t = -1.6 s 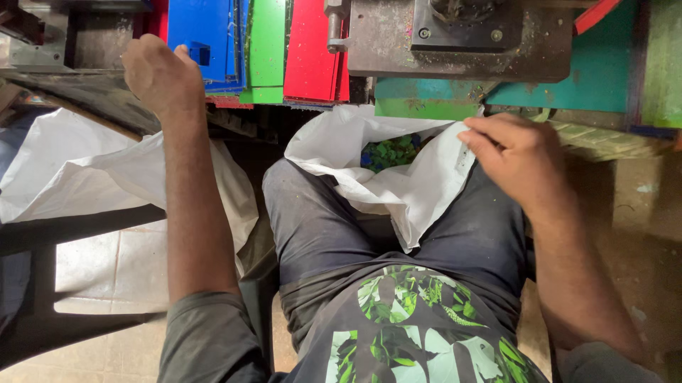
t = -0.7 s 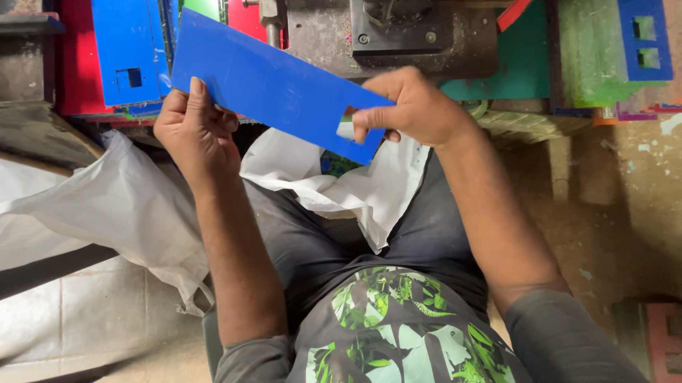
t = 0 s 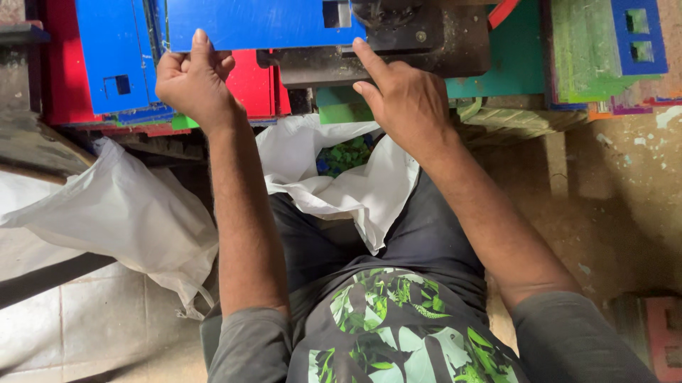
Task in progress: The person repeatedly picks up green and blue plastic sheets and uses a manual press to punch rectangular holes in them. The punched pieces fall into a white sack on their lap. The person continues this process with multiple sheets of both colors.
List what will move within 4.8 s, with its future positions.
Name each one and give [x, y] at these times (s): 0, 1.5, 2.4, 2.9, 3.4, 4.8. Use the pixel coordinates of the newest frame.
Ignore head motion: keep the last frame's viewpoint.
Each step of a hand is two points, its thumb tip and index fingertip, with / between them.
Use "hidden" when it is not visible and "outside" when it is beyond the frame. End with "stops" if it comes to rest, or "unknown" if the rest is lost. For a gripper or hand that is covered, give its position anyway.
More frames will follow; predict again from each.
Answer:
blue plastic sheet: [266, 19] [339, 19] outside outside outside outside
left hand: [197, 32]/[202, 41] [275, 35]/[263, 27] [296, 26]/[277, 15] [296, 24]/[277, 15] [289, 26]/[271, 16] [289, 26]/[271, 19]
right hand: [355, 91]/[357, 41] [432, 88]/[440, 31] [453, 70]/[468, 16] [457, 67]/[469, 15] [453, 68]/[464, 17] [463, 43]/[465, 11]

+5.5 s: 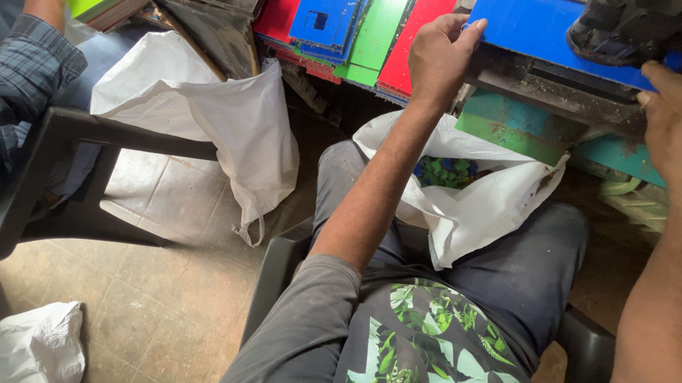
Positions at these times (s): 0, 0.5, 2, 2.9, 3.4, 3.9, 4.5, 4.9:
blue plastic sheet: [559, 30] [557, 59] hidden hidden hidden outside stops
blue plastic sheet: [324, 16] [324, 16] [324, 16] [404, 50] [422, 78] [437, 23] [483, 18] [483, 16]
left hand: [484, 22]/[473, 20] [469, 43]/[463, 56] [310, 24]/[277, 14] [410, 88]/[406, 83] [323, 67]/[328, 61] [356, 10]/[357, 11] [406, 17]/outside [402, 21]/outside
right hand: [647, 91]/[654, 74] [623, 135]/[628, 117] [681, 250]/outside [486, 161]/[502, 129] [526, 100]/[512, 109] [497, 102]/[542, 58] [521, 112]/[556, 74] [522, 118]/[555, 76]

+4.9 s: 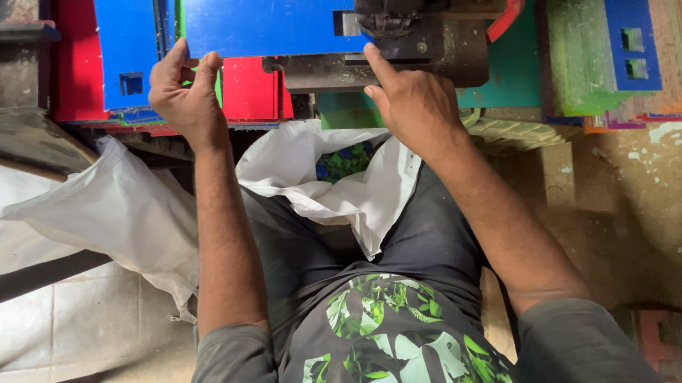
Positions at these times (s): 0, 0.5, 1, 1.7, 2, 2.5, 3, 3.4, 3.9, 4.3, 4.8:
blue plastic sheet: [279, 23] [337, 28] [342, 30] [346, 12] [345, 14] [358, 4] [353, 33] [354, 25] [358, 23] [364, 24] [364, 29]
left hand: [217, 54]/[190, 40] [271, 55]/[249, 41] [282, 50]/[262, 44] [298, 39]/[272, 25] [300, 40]/[273, 28] [302, 39]/[277, 28] [293, 51]/[272, 39] [291, 52]/[267, 36] [288, 52]/[266, 38] [292, 52]/[269, 37] [277, 41]/[273, 41]
right hand: [369, 94]/[373, 47] [421, 85]/[427, 41] [422, 89]/[431, 38] [444, 73]/[457, 25] [441, 72]/[454, 25] [465, 71]/[474, 75] [427, 90]/[441, 42] [425, 89]/[440, 46] [423, 77]/[438, 45] [426, 56]/[430, 33] [425, 59]/[427, 34]

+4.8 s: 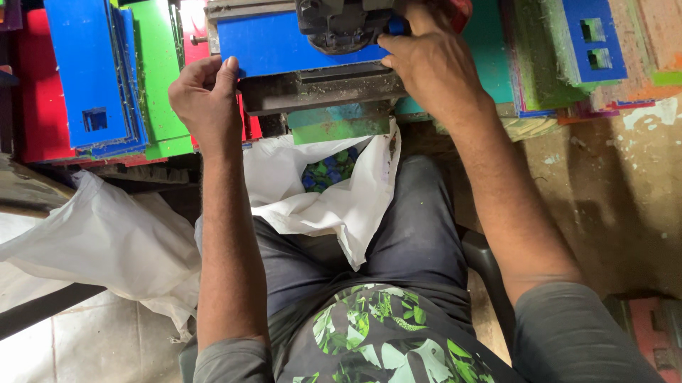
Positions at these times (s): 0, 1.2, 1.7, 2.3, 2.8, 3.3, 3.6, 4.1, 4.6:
blue plastic sheet: [310, 43] [516, 75] hidden hidden [584, 50] stops
blue plastic sheet: [87, 68] [87, 68] [87, 68] [86, 96] [188, 118] [232, 97] [211, 82] [226, 48] [230, 48]
left hand: [231, 59]/[228, 59] [233, 140]/[226, 121] [73, 124]/[49, 130] [79, 111]/[63, 120] [277, 164]/[269, 159] [162, 121]/[172, 129] [151, 104]/[160, 119] [165, 67]/[175, 84] [157, 74]/[139, 68]
right hand: [384, 64]/[383, 38] [511, 147]/[557, 111] unknown

